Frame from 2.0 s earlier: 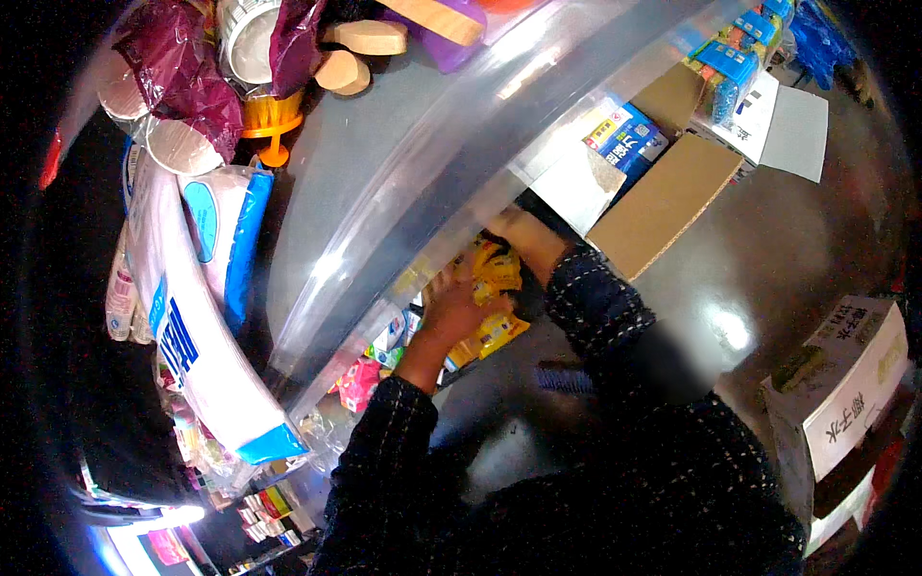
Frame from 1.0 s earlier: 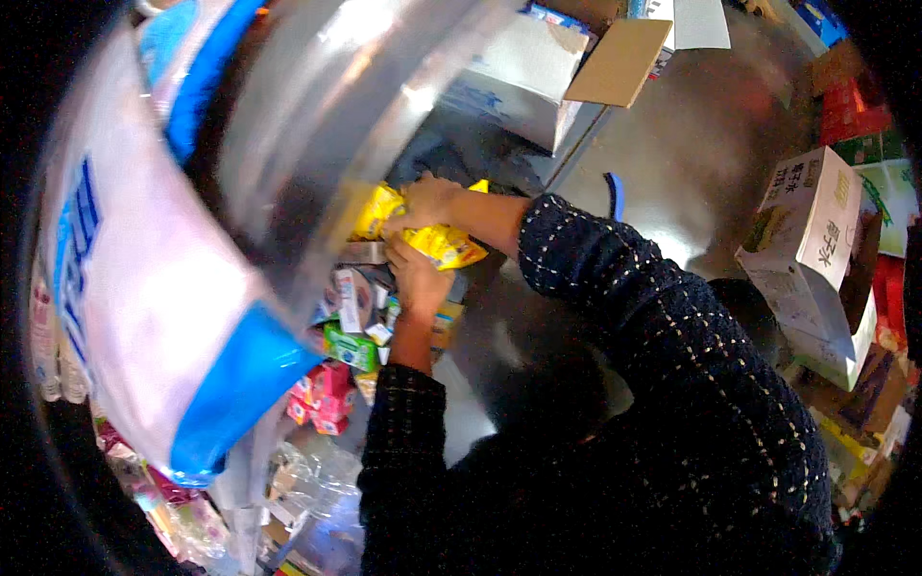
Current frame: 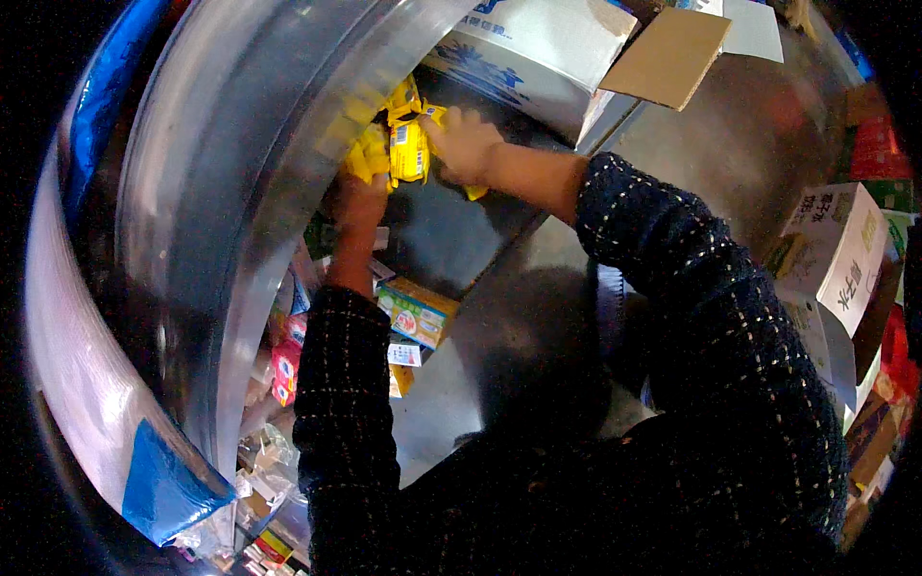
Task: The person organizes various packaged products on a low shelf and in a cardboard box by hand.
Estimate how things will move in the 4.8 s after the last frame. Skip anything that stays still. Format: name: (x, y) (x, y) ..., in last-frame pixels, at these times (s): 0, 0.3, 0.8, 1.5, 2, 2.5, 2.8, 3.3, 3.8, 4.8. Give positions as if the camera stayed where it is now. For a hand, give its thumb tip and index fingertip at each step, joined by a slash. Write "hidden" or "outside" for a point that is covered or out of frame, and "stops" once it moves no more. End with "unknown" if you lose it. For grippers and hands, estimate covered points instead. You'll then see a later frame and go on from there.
bunch of yellow packets: (392, 141) (360, 107) (400, 113) stops
dark gray cloth: (477, 141) (477, 141) (428, 177) (461, 113) (488, 172) (468, 203) stops
white and blue soap box: hidden hidden hidden hidden (371, 177) (307, 262) (320, 287) hidden hidden hidden
white and blue soap box: hidden hidden hidden hidden hidden (351, 214) (385, 256) stops
white soap box with red label: hidden hidden hidden hidden hidden (346, 263) (348, 262) (353, 260) (359, 248) (358, 256)
left hand: (386, 167)/(351, 151) (335, 151)/(328, 137) (372, 155)/(367, 142) (368, 187)/(359, 168) (374, 201)/(359, 168) (330, 259)/(292, 248) (341, 302)/(305, 262) (368, 299)/(320, 280) (376, 292)/(341, 277) (368, 303)/(339, 290)
right hand: (442, 177)/(433, 120) (364, 67)/(387, 65) (477, 208)/(469, 196) (443, 148)/(444, 132) (505, 177)/(489, 154) (390, 212)/(373, 180) (374, 277)/(356, 257) (334, 187)/(337, 156) (372, 184)/(347, 152) (365, 186)/(344, 152)

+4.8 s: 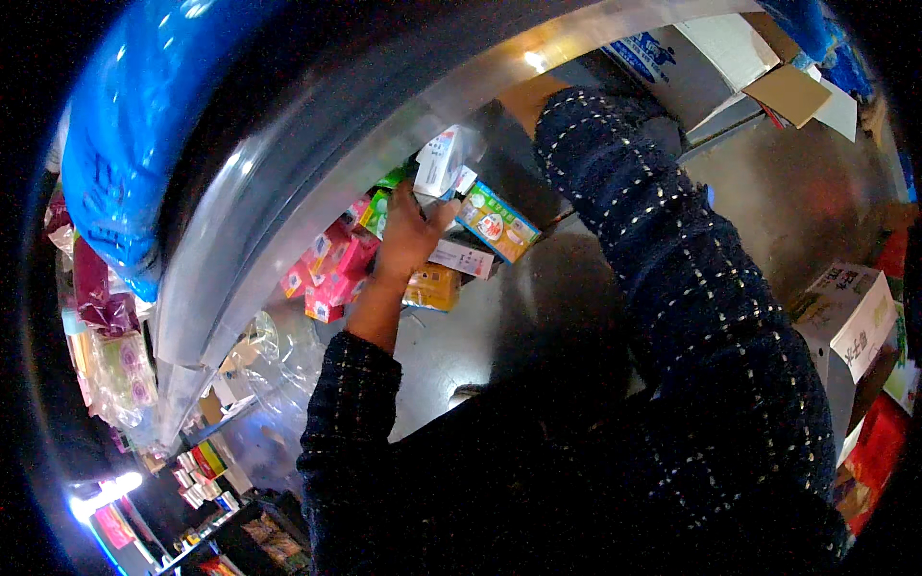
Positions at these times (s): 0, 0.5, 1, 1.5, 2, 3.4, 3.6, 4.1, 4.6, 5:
white soap box with red label: (439, 161) (439, 163) (464, 131) (461, 135) (443, 155) stops
left hand: (444, 204)/(412, 185) (376, 173)/(363, 149) (432, 126)/(414, 101) (395, 162)/(377, 120) (394, 175)/(376, 139) (442, 238)/(433, 216) (435, 245)/(430, 222) (438, 246)/(431, 224) (442, 245)/(438, 218) (430, 229)/(419, 204)
right hand: (464, 104)/(453, 66) (455, 106)/(443, 75) (531, 132)/(513, 89) (495, 158)/(480, 102) (469, 65)/(470, 47) (467, 112)/(464, 86) (469, 115)/(464, 89) (492, 150)/(457, 126) (471, 79)/(480, 58) (519, 130)/(496, 91)

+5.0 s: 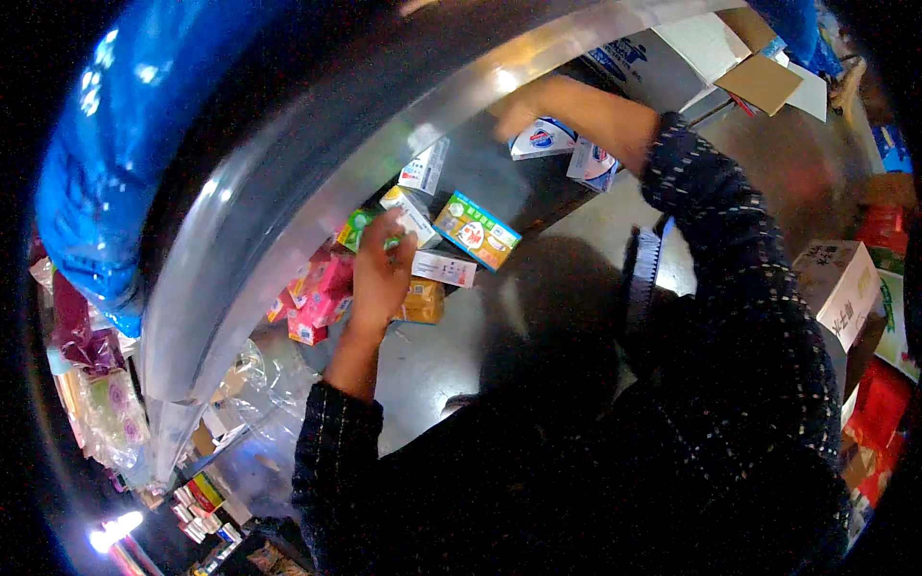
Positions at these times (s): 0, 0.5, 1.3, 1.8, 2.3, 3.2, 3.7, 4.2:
white soap box with red label: (424, 166) (438, 146) (448, 167) (479, 114) (473, 115) hidden hidden hidden
left hand: (414, 236)/(402, 211) (438, 174)/(442, 149) (440, 188)/(443, 164) (493, 141)/(468, 100) (467, 137)/(466, 112) (431, 253)/(425, 226) (405, 247)/(395, 223) (417, 243)/(405, 219)
right hand: (499, 133)/(475, 94) (451, 81)/(467, 52) (461, 95)/(451, 68) (596, 197)/(565, 141) (508, 103)/(472, 78) (447, 158)/(447, 115) (439, 146)/(449, 98) (473, 102)/(492, 98)

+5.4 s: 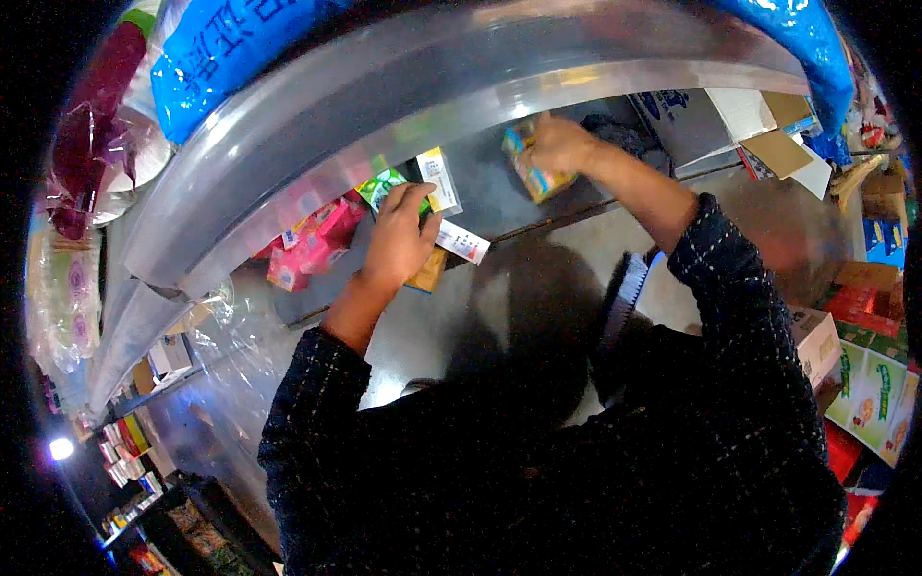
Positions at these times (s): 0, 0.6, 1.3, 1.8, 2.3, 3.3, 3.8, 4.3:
dark gray cloth: (627, 140) (627, 140) (627, 140) (627, 140) (627, 140) (627, 140) (581, 151) (590, 160)
yellow soap pack with blue edge: (536, 158) (529, 110) (465, 140) (440, 142) (440, 142) (490, 170) (488, 159) (492, 158)
white box with yellow end: (438, 180) (438, 180) (527, 205) (502, 187) (557, 105) hidden hidden hidden
left hand: (436, 217)/(430, 186) (442, 214)/(439, 184) (502, 210)/(519, 188) (497, 211)/(486, 167) (464, 216)/(442, 175) (471, 210)/(435, 166) (476, 191)/(457, 147) (477, 183)/(462, 141)
right hand: (519, 164)/(538, 121) (523, 121)/(549, 74) (484, 160)/(463, 129) (502, 174)/(507, 178) (523, 91)/(539, 85) (518, 176)/(539, 183) (582, 146)/(578, 110) (599, 155)/(592, 127)

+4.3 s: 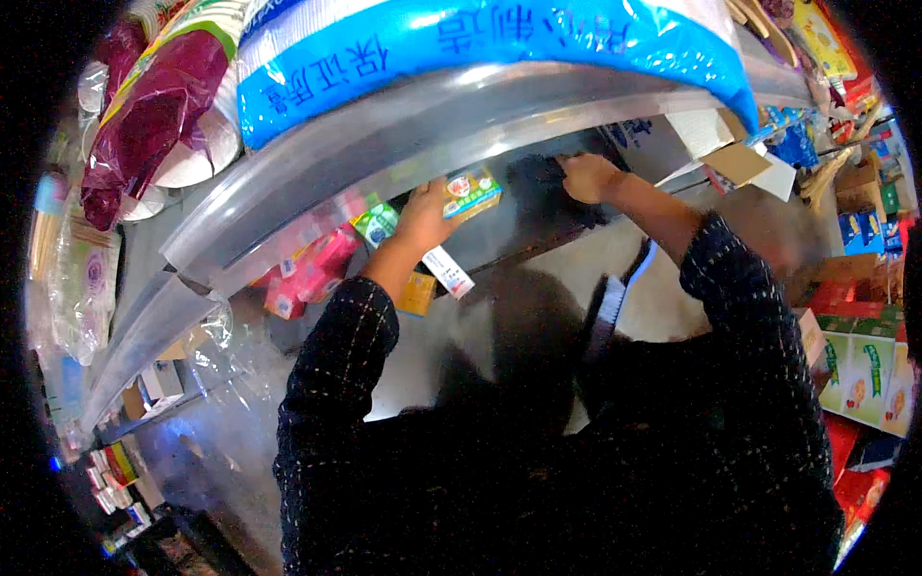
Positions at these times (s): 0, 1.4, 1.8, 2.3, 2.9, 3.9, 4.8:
dark gray cloth: (559, 187) (534, 217) (495, 171) (517, 246) (554, 180) (463, 237) (564, 171)
yellow soap pack with blue edge: (470, 192) (483, 192) (472, 217) (428, 204) (360, 214) (414, 198) (447, 188)
left hand: (456, 216)/(442, 177) (487, 203)/(472, 170) (444, 183)/(472, 185) (388, 184)/(438, 175) (388, 221)/(367, 191) (428, 210)/(409, 183) (433, 209)/(421, 177)
right hand: (567, 183)/(559, 157) (514, 170)/(496, 176) (493, 181)/(487, 150) (517, 265)/(481, 245) (542, 163)/(544, 149) (451, 226)/(425, 218) (446, 298)/(452, 245)

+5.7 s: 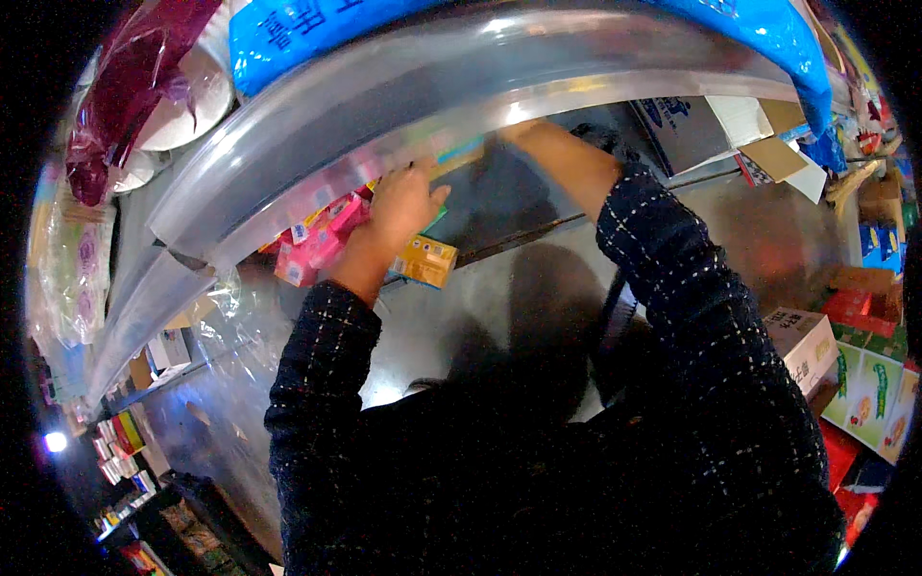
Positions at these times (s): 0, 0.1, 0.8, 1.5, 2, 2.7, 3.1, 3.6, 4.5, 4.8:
yellow soap pack with blue edge: (457, 150) (457, 150) (457, 150) (457, 150) (457, 150) (457, 150) (457, 150) (457, 150) (459, 170) (474, 164)
green soap box: (434, 216) (434, 216) (434, 216) (487, 218) (506, 152) (426, 131) hidden hidden hidden hidden
pink soap pack: hidden hidden hidden (370, 167) (370, 167) (370, 167) (354, 183) (383, 173) (411, 166) (439, 175)
pink soap pack: hidden hidden hidden (359, 209) (359, 209) (359, 209) (359, 209) (353, 199) (372, 189) (377, 190)
left hand: (447, 192)/(433, 162) (444, 191)/(431, 160) (427, 221)/(407, 165) (443, 246)/(456, 170) (428, 201)/(389, 130) (366, 209)/(335, 175) (354, 220)/(326, 179) (370, 198)/(332, 168) (391, 200)/(358, 177) (401, 203)/(356, 175)
right hand: (480, 102)/(480, 82) (496, 95)/(498, 75) (516, 110)/(518, 102) (438, 200)/(444, 208) (465, 107)/(457, 114) (399, 153)/(392, 143) (372, 188)/(361, 174) (398, 161)/(392, 145) (427, 143)/(424, 127) (452, 168)/(451, 151)

